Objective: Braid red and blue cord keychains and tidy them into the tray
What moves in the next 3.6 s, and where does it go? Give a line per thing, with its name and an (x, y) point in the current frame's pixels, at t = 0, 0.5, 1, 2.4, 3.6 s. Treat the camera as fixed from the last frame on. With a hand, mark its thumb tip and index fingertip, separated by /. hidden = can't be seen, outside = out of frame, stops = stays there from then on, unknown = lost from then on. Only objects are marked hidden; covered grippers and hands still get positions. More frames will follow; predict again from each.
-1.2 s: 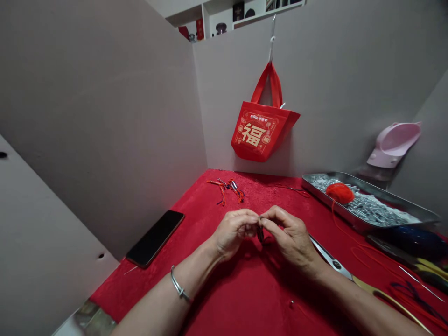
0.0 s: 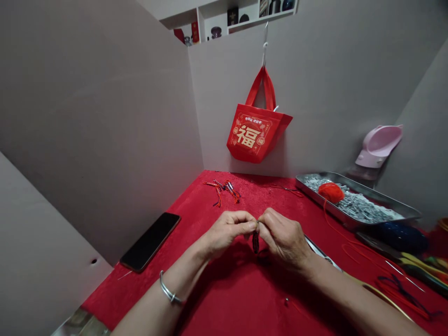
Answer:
dark blue beaded keychain with metal ring: (255, 240) (258, 234) (255, 223) (257, 222) (252, 231)
left hand: (257, 226)/(258, 232) (248, 213)/(250, 218) (250, 216)/(248, 221) (254, 222)/(253, 219) (251, 213)/(251, 215)
right hand: (260, 223)/(260, 232) (258, 217)/(252, 215) (257, 225)/(257, 229) (256, 225)/(254, 228) (251, 239)/(249, 232)

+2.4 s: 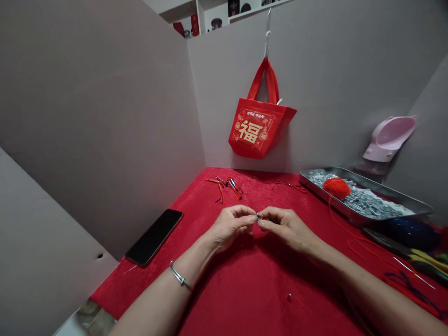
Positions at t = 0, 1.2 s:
dark blue beaded keychain with metal ring: (259, 217) (255, 227)
left hand: (257, 218)/(255, 215) (253, 208)/(253, 211)
right hand: (259, 221)/(257, 223) (253, 235)/(251, 228)

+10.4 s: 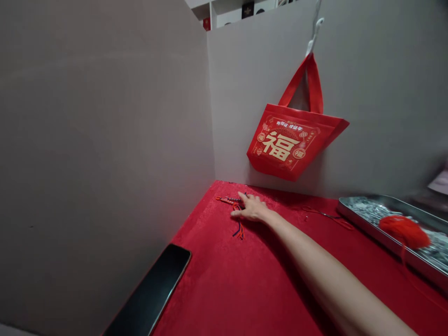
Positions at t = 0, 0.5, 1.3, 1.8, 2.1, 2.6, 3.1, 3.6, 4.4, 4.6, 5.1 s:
dark blue beaded keychain with metal ring: hidden hidden (309, 287) (303, 251) (291, 249) (263, 230) (258, 221) (253, 221) (247, 220) stops
red beaded keychain with cord loop: hidden hidden (318, 295) (310, 260) (304, 278) (294, 275) stops
blue cord keychain with silver tube: hidden hidden (325, 315) (307, 262) (295, 257) (269, 243) (264, 243) (271, 224) (278, 235) (285, 250) (283, 242)
red and blue beaded keychain: hidden hidden (313, 292) (311, 245) (330, 252) (314, 222) (301, 232) (298, 227) (294, 232) stops
red braided keychain with silver beads: hidden hidden (299, 273) (294, 242) (296, 257) (291, 255) (291, 255) (291, 255) (287, 254) (292, 258) (296, 208)
right hand: (232, 213)/(238, 194) (258, 216)/(252, 215) (300, 251)/(288, 241) (356, 263)/(343, 253) (310, 256)/(307, 255) (312, 232)/(310, 236) (310, 230)/(298, 225) (296, 231)/(302, 236) (297, 260)/(296, 260) (304, 259)/(306, 265) (303, 218)/(302, 215)

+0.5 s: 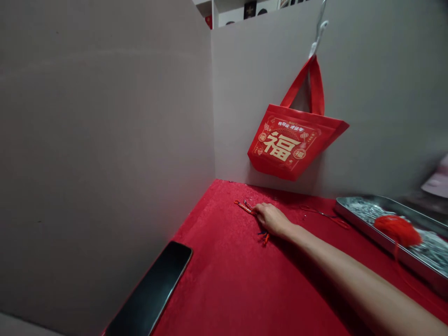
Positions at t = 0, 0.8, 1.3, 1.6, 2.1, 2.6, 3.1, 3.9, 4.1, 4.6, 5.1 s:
dark blue beaded keychain with metal ring: hidden (308, 283) (302, 248) (290, 246) (263, 229) (257, 220) (253, 219) (247, 219) stops
red beaded keychain with cord loop: hidden (317, 290) (309, 257) (303, 274) (294, 272) stops
blue cord keychain with silver tube: hidden (324, 308) (307, 258) (294, 254) (269, 241) (264, 241) (271, 223) (277, 233) (285, 248) (282, 240) (279, 237)
red and blue beaded keychain: hidden (312, 287) (310, 243) (328, 249) (312, 221) (300, 230) (297, 226) (293, 231) stops
red braided keychain with silver beads: hidden (297, 270) (293, 240) (295, 255) (290, 253) (290, 253) (290, 253) (286, 252) (290, 255) (295, 208) (300, 228)
right hand: (257, 215)/(252, 214) (300, 249)/(288, 239) (353, 260)/(340, 250) (309, 254)/(306, 253) (311, 231)/(308, 234) (308, 228)/(297, 224) (295, 229)/(300, 235) (296, 258)/(295, 258) (302, 257)/(304, 262) (302, 217)/(300, 214) (310, 233)/(312, 237)

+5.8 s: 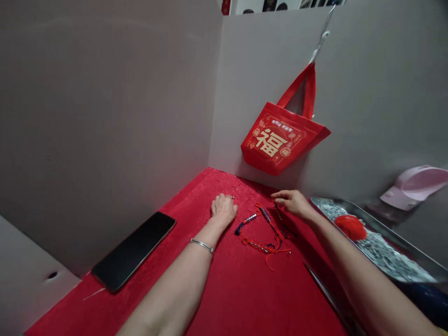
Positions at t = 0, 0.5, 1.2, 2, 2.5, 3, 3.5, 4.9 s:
dark blue beaded keychain with metal ring: (231, 198) (248, 206) (257, 206) (289, 223) (290, 217) (287, 225) (278, 227) (270, 218)
red beaded keychain with cord loop: (258, 246) (258, 246) (258, 246) (258, 246) (258, 246) (258, 246) (258, 246) (279, 216)
red and blue beaded keychain: (266, 216) (266, 215) (268, 219) (275, 222) (283, 225) stops
left hand: (236, 205)/(231, 202) (251, 209)/(249, 208) (260, 216)/(258, 203) (294, 234)/(290, 238) (280, 254)/(278, 246) (292, 245)/(289, 242) (252, 220)/(249, 220) (248, 212)/(248, 215)
right hand: (276, 200)/(272, 197) (270, 223)/(274, 228) (271, 212)/(269, 215) (294, 212)/(292, 220) (298, 206)/(296, 215) (291, 209)/(291, 220) (272, 210)/(279, 219) (277, 212)/(274, 219)

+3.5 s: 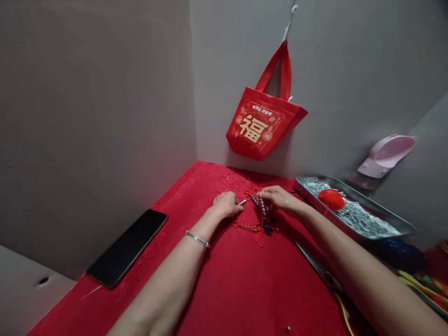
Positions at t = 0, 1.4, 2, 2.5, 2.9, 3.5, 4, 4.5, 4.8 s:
dark blue beaded keychain with metal ring: (263, 208) (255, 201) (250, 204) (257, 204) (265, 204) (277, 219) (270, 219) (268, 221) (266, 212)
red beaded keychain with cord loop: (246, 227) (263, 197) (249, 202) (247, 191) (263, 192) (269, 211) (263, 209) (263, 210) (267, 206)
blue cord keychain with silver tube: (242, 203) (232, 200) (242, 201) (255, 199) (269, 197) (274, 222) (266, 224) (262, 221) (261, 209)
red and blue beaded keychain: (255, 201) (255, 201) (246, 206) (259, 210) (279, 216) (294, 236) (278, 231) (281, 237) (278, 225)
red braided keychain with silver beads: hidden hidden (252, 202) (256, 203) (260, 204) (271, 216) (262, 215) (263, 218) (266, 210)
left hand: (240, 205)/(237, 206) (236, 199)/(237, 201) (247, 206)/(249, 210) (250, 199)/(249, 201) (264, 198)/(264, 201) (285, 222)/(285, 227) (272, 218)/(277, 213) (273, 218)/(276, 213) (277, 222)/(278, 218)
right hand: (257, 193)/(264, 201) (261, 194)/(260, 201) (254, 205)/(256, 207) (249, 211)/(243, 202) (279, 191)/(268, 199) (284, 184)/(275, 185) (281, 190)/(276, 190) (276, 200)/(275, 203) (277, 197)/(272, 190)

